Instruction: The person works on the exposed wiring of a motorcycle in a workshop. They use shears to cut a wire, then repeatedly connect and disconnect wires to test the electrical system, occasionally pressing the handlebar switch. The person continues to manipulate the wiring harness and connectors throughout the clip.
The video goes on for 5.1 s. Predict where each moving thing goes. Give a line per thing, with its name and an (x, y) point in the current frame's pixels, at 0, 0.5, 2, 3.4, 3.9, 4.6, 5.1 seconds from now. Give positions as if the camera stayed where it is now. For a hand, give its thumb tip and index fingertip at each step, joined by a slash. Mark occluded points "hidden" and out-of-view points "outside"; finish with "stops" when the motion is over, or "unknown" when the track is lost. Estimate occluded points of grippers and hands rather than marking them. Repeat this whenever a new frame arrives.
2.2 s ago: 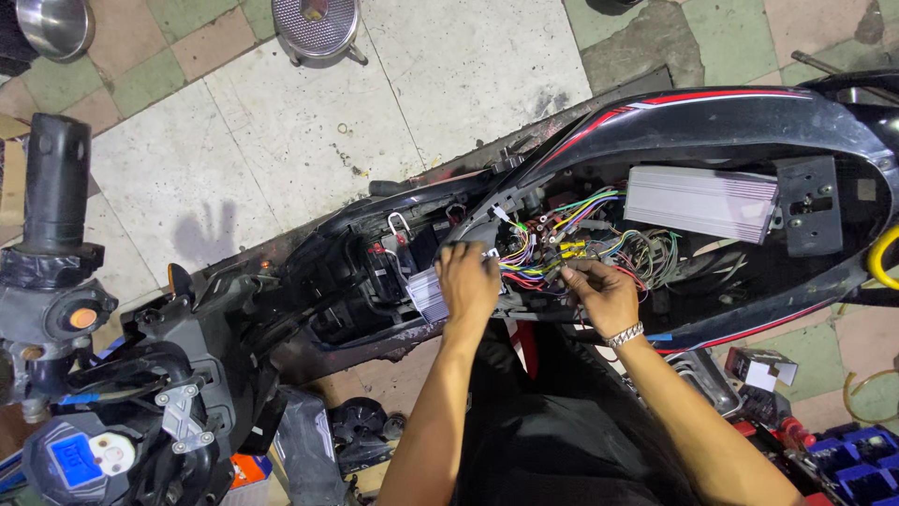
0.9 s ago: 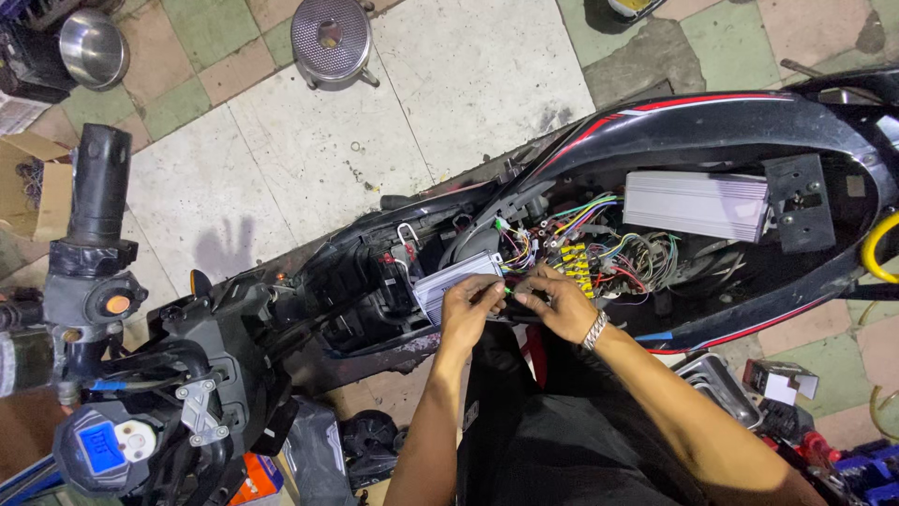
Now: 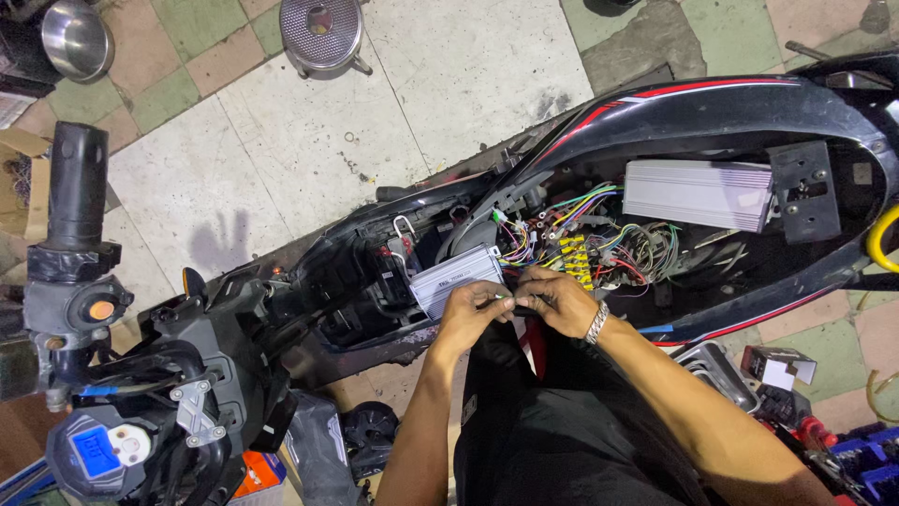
wire lead with green connector: (504, 297) (510, 293) (523, 271) (534, 275) (537, 273) (541, 269) (540, 266)
left hand: (511, 303)/(510, 297) (515, 296)/(514, 292) (523, 279)/(522, 267) (195, 177)/(144, 169) (190, 178)/(134, 166) (193, 178)/(137, 165) (180, 181)/(127, 166)
right hand: (522, 302)/(517, 296) (523, 300)/(518, 292) (533, 271)/(531, 265) (537, 261)/(535, 255) (544, 264)/(543, 257) (550, 259)/(550, 254) (550, 258)/(551, 250)

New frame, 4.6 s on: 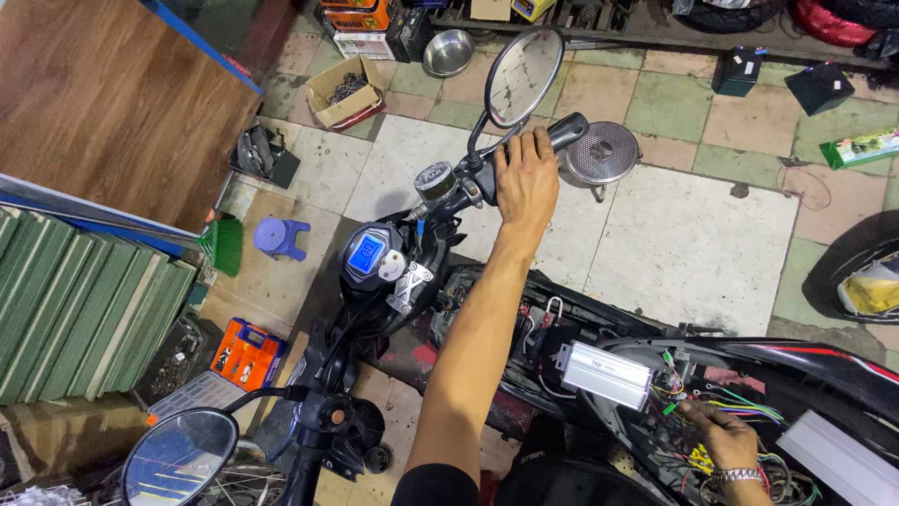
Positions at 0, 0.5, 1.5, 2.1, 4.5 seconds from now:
left hand: (552, 157)/(536, 128) (547, 152)/(534, 125) (540, 150)/(531, 122) (540, 152)/(531, 124) (733, 469)/(720, 454)

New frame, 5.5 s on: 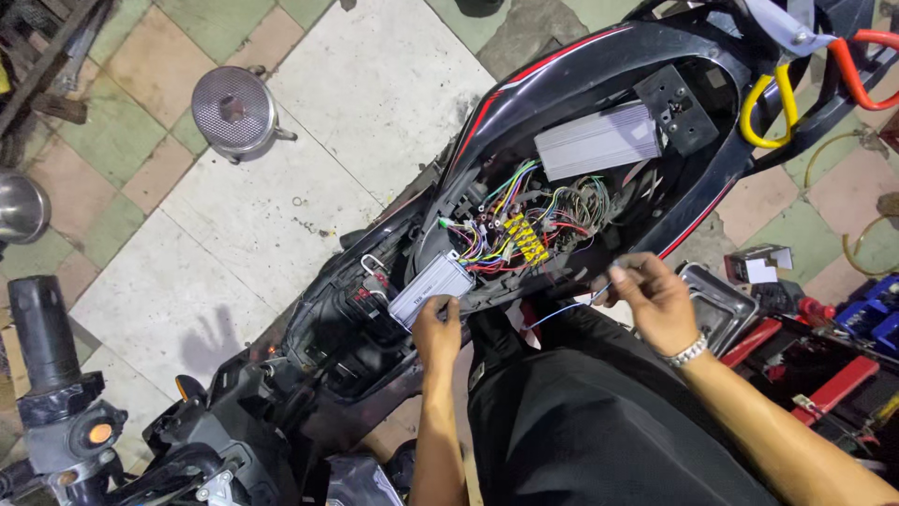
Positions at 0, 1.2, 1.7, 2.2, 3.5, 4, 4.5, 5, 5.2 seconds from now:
blue jumper wire: (559, 311) (574, 287) (535, 328) (520, 340) (544, 337) (507, 360) (501, 368) (539, 334) (529, 344)
left hand: (457, 298)/(453, 299) (502, 303)/(503, 299) (526, 335)/(515, 322) (506, 340)/(500, 330) (469, 362)/(444, 346) (478, 373)/(471, 362) (464, 379)/(448, 376) (446, 264)/(435, 256) (460, 268)/(443, 261)
right hand: (615, 275)/(611, 269) (671, 266)/(676, 257) (550, 337)/(539, 317) (541, 357)/(540, 331) (589, 342)/(590, 328) (534, 357)/(536, 350) (540, 364)/(547, 357) (541, 281)/(555, 309) (527, 274)/(540, 311)

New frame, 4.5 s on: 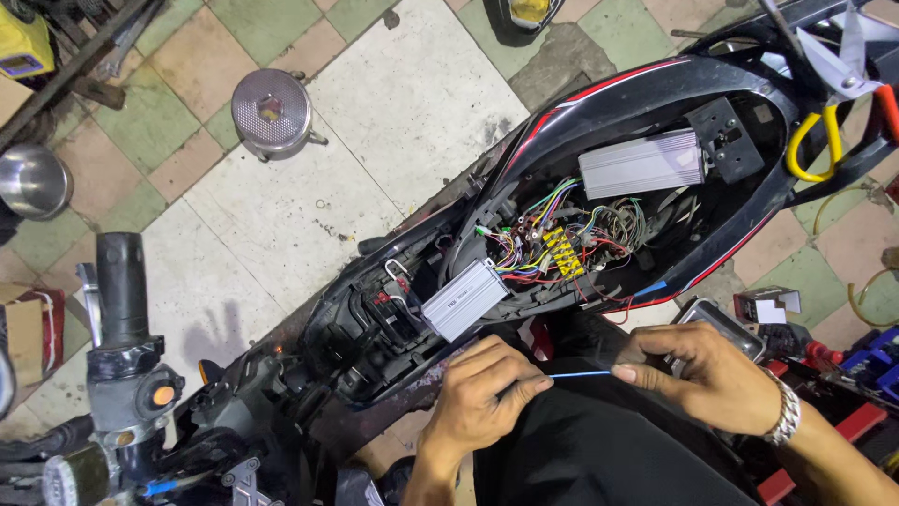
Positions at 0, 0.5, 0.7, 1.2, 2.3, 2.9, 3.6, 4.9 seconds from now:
blue jumper wire: (580, 374) (591, 351) (579, 361) (547, 284) (572, 278) (557, 270) (503, 293) (530, 247)
wire lead with green connector: hidden hidden hidden (513, 289) (541, 294) (544, 279) (519, 307) (540, 240)
wire lead with green and white connector: (482, 231) (482, 231) (482, 231) (482, 231) (482, 231) (482, 267) (473, 318) (491, 268)
left hand: (548, 380)/(531, 375) (497, 273)/(486, 265) (505, 280)/(487, 272) (515, 303)/(507, 299) (525, 317)/(519, 317) (501, 269)/(489, 260) (489, 299)/(480, 297) (504, 294)/(493, 284)
right hand: (617, 375)/(618, 370) (595, 299)/(607, 328) (578, 291)/(590, 329) (526, 306)/(521, 297) (537, 303)/(538, 299) (537, 286)/(533, 283) (496, 309)/(495, 312) (531, 250)/(533, 237)

